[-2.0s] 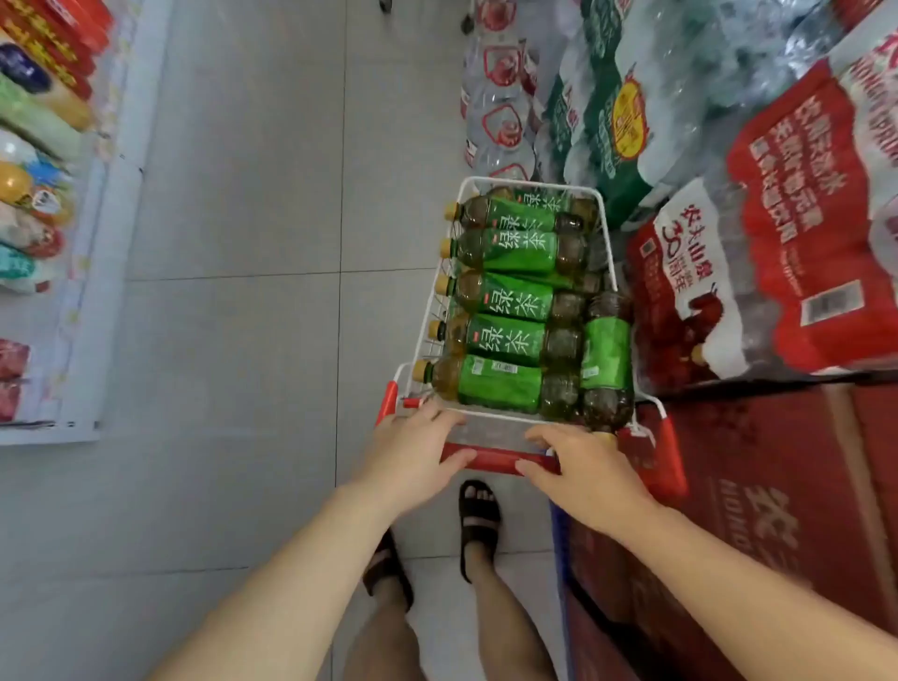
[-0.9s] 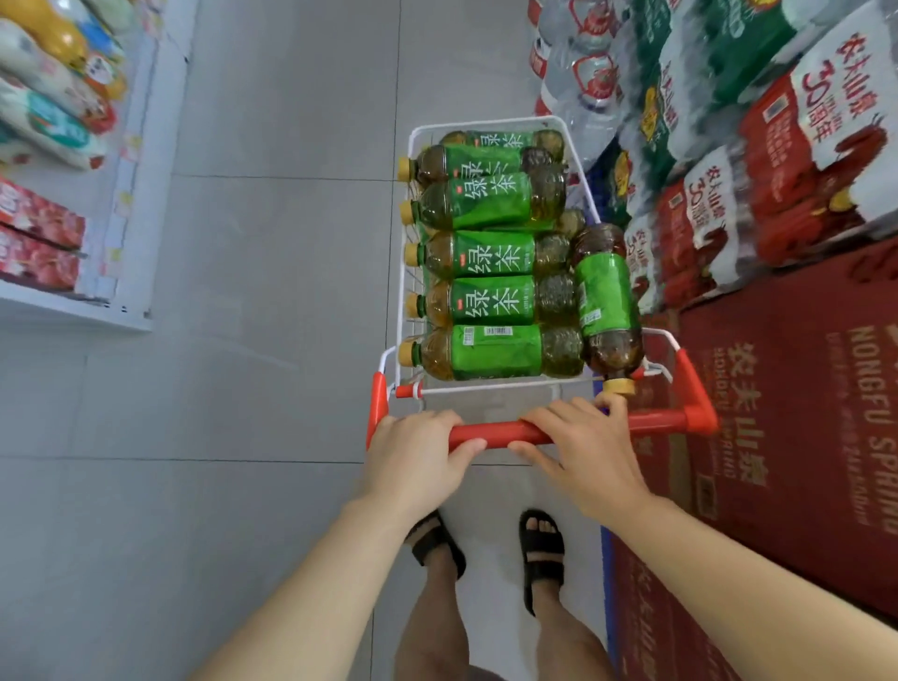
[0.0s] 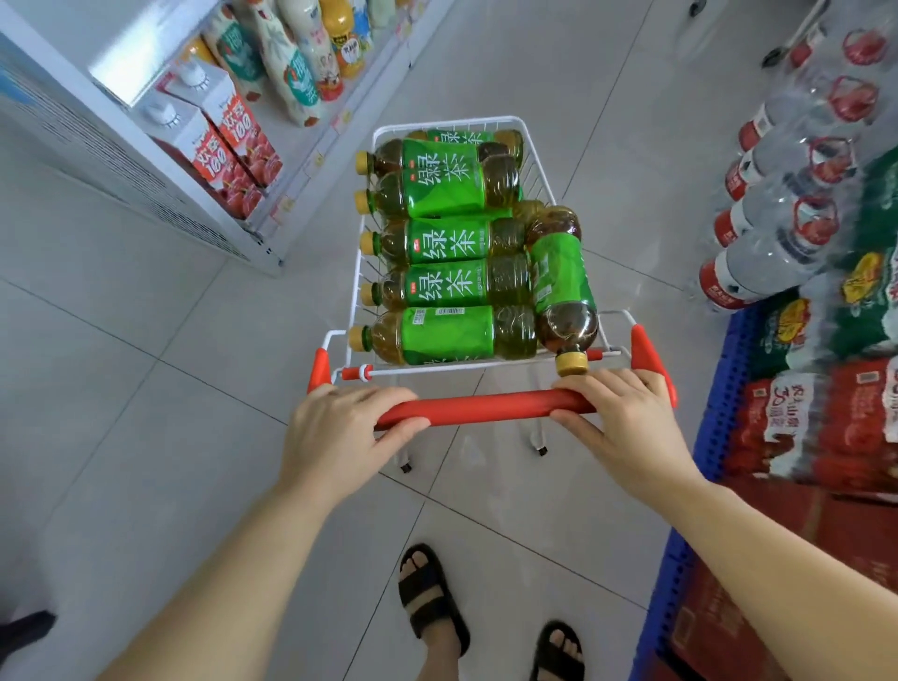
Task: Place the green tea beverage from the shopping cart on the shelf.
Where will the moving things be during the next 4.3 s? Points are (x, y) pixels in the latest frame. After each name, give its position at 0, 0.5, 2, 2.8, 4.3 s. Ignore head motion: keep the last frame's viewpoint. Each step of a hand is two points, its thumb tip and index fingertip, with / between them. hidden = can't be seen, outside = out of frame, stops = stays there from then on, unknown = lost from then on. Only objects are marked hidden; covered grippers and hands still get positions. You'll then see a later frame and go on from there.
white shopping cart with red handle: (470, 281) (417, 72) outside outside outside
dark green tea bottle with yellow cap: (561, 281) (561, 281) outside outside hidden
green tea bottle with yellow cap: (446, 334) (446, 334) (446, 334) outside outside
left hand: (426, 411)/(414, 404) (378, 155)/(374, 151) outside outside outside
right hand: (548, 406)/(555, 390) (486, 171)/(493, 165) outside outside outside

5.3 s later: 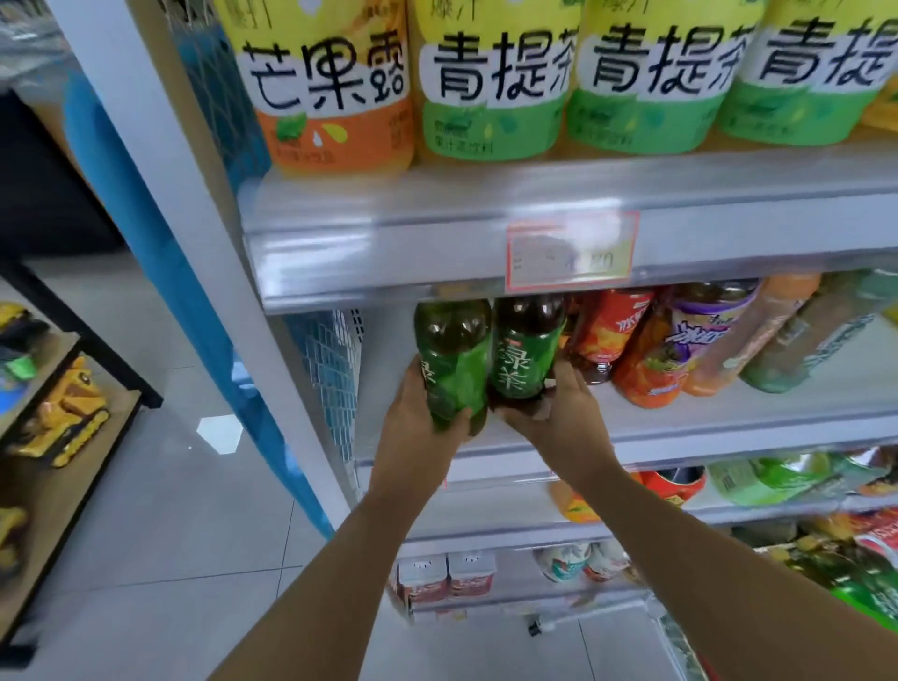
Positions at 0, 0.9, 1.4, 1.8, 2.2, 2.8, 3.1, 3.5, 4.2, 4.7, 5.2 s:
dark green tea bottle with yellow cap: (526, 348) (511, 268) (501, 254) (503, 252) (503, 272) stops
green tea bottle with yellow cap: (455, 358) (445, 264) (439, 238) (449, 233) (456, 272) stops
green tea bottle with yellow cap: (803, 649) (803, 649) (803, 649) (803, 649) (803, 649) (803, 649) (803, 649) (803, 649) (815, 649) (844, 637) (526, 536)
green tea bottle with yellow cap: (886, 620) (886, 620) (886, 620) (886, 620) (886, 620) (886, 620) (886, 620) outside outside outside (661, 511)
left hand: (475, 406)/(445, 352) (457, 314)/(424, 303) (451, 315)/(451, 287) (464, 310)/(461, 279) (594, 434)/(618, 427) (732, 624)/(744, 618) (733, 631)/(732, 627) (775, 640)/(768, 616) (852, 655)/(762, 615) outside/(836, 629) (571, 541)/(504, 474)
right hand: (499, 409)/(533, 365) (509, 357)/(488, 321) (496, 350)/(485, 317) (498, 352)/(487, 309) (637, 460)/(615, 447) outside/(889, 661) (877, 646)/outside (890, 673)/outside outside outside (609, 562)/(656, 483)

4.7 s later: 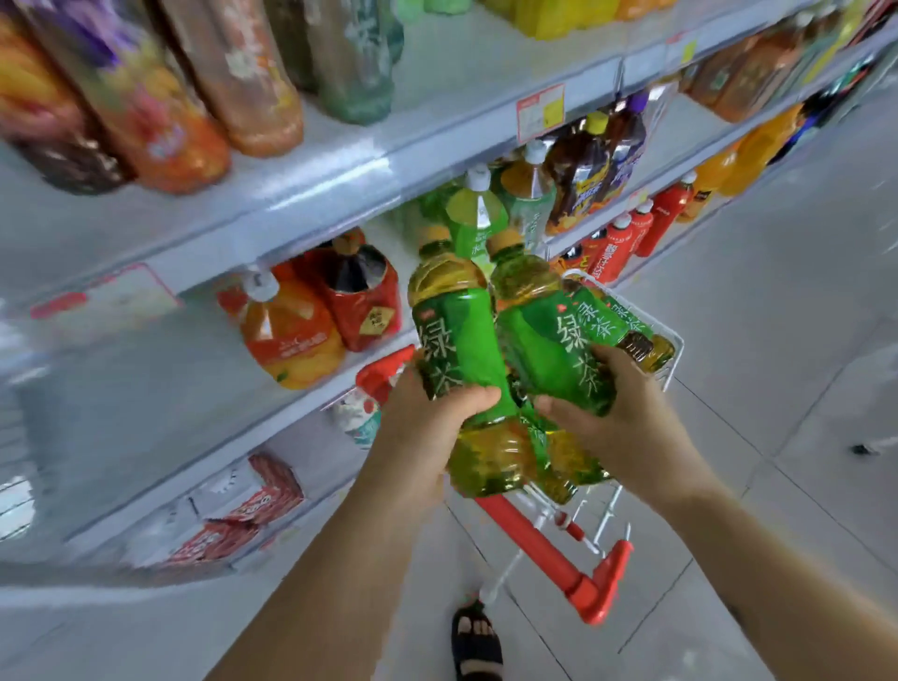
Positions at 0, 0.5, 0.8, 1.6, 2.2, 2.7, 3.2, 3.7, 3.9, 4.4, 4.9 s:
green tea bottle with yellow cap: (460, 358) hidden hidden outside outside outside outside stops
green tea bottle with yellow cap: (553, 344) hidden hidden outside outside outside outside stops
dark green tea bottle with yellow cap: (603, 320) (603, 320) (603, 320) (603, 320) (603, 320) (603, 320) (603, 320) (603, 320) (603, 320) (587, 310) (604, 322)
right hand: (528, 401)/(570, 345) outside outside outside outside outside outside (553, 399)/(541, 391) (605, 373)/(603, 347) (590, 336)/(601, 292) (604, 347)/(616, 302)

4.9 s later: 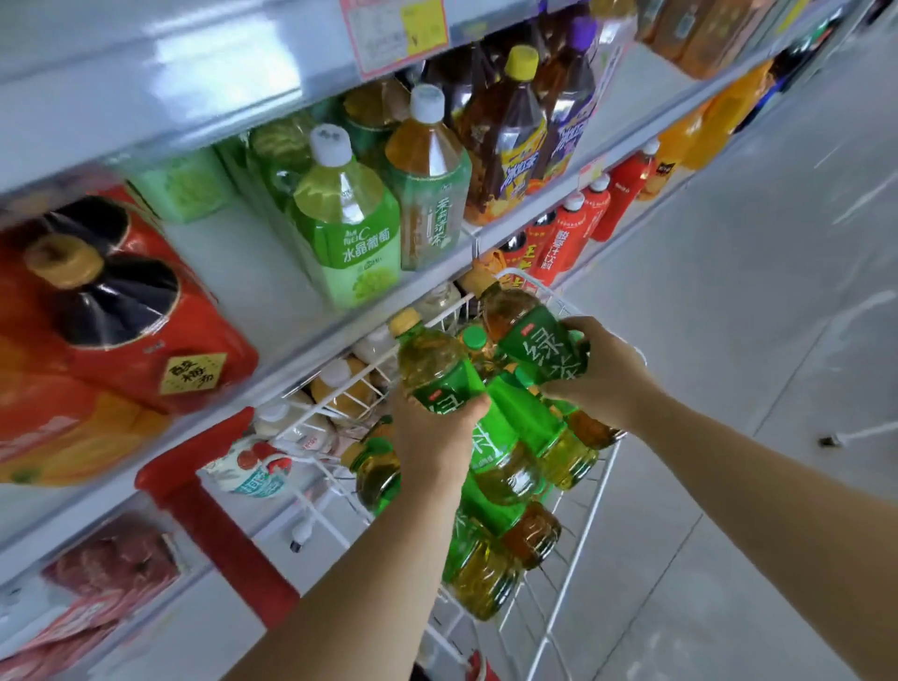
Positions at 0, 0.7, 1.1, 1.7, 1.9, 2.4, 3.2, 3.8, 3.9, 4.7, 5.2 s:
green tea bottle with yellow cap: (456, 548) (456, 548) (456, 548) (456, 548) (456, 548) (456, 548) (456, 548) (456, 548) (456, 548) (456, 548) (470, 525)
dark green tea bottle with yellow cap: (501, 508) (501, 508) (501, 508) (501, 508) (501, 508) (501, 508) (501, 508) (501, 508) (501, 508) (469, 471) (512, 456)

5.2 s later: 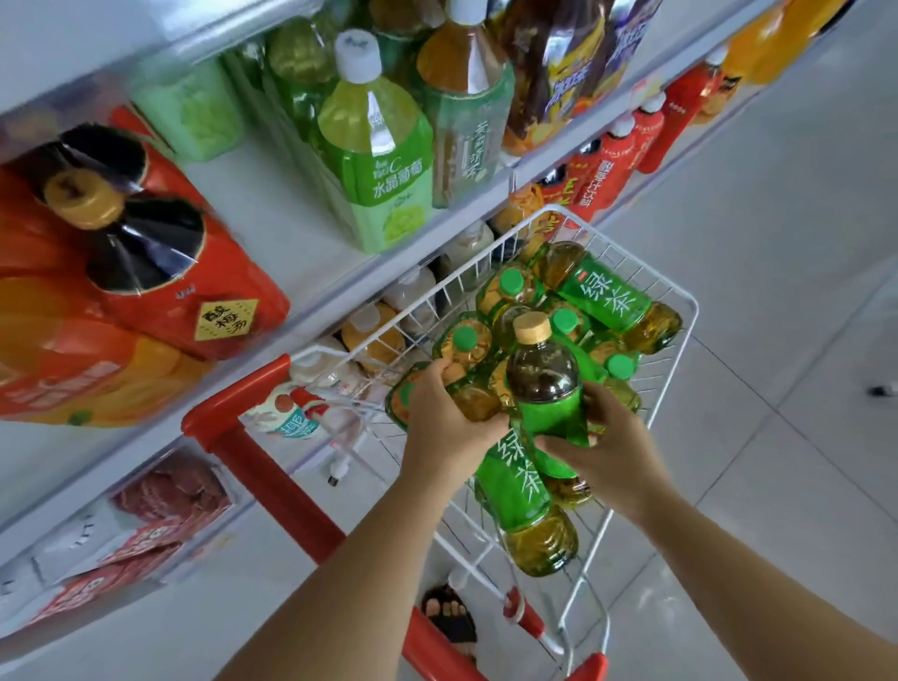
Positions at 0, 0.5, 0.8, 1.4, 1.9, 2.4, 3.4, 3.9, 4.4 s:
green tea bottle with yellow cap: (505, 470) (506, 469) (458, 426) hidden hidden hidden hidden hidden hidden
dark green tea bottle with yellow cap: (549, 404) (562, 402) (592, 382) hidden hidden hidden hidden hidden hidden
green tea bottle with yellow cap: (582, 365) (582, 365) (582, 365) (582, 365) (582, 365) (582, 365) (582, 365) (549, 352) (533, 365)
left hand: (506, 414)/(456, 358) (532, 442)/(450, 397) (501, 424)/(457, 375) unknown
right hand: (530, 442)/(559, 383) (544, 436)/(574, 379) (563, 415)/(592, 342) unknown

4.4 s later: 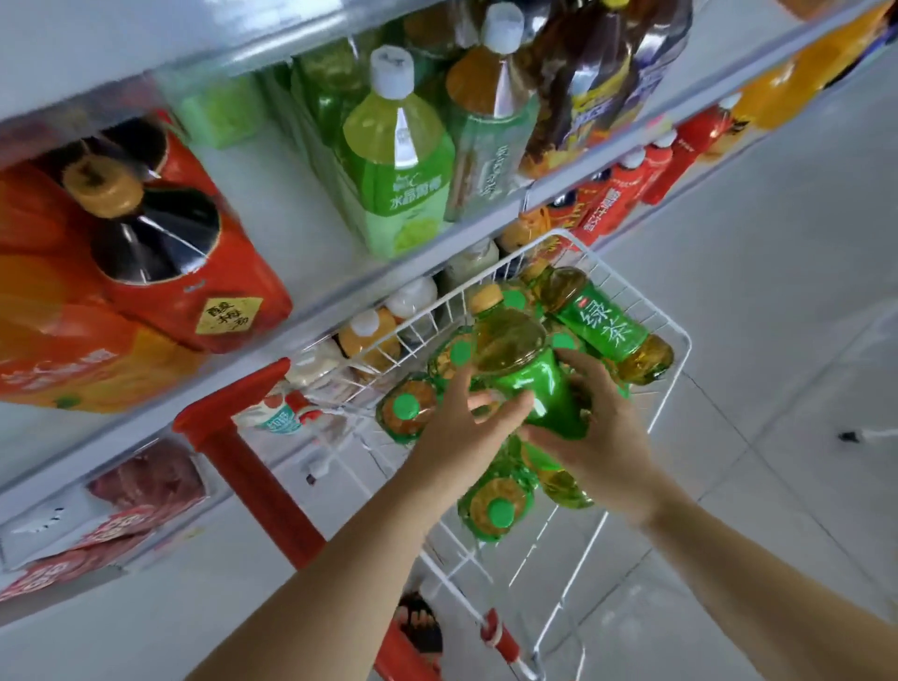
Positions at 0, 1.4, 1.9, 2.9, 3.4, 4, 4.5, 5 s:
green tea bottle with yellow cap: hidden (586, 337) (586, 337) (586, 337) (586, 337) (586, 337) (572, 309) (584, 325)

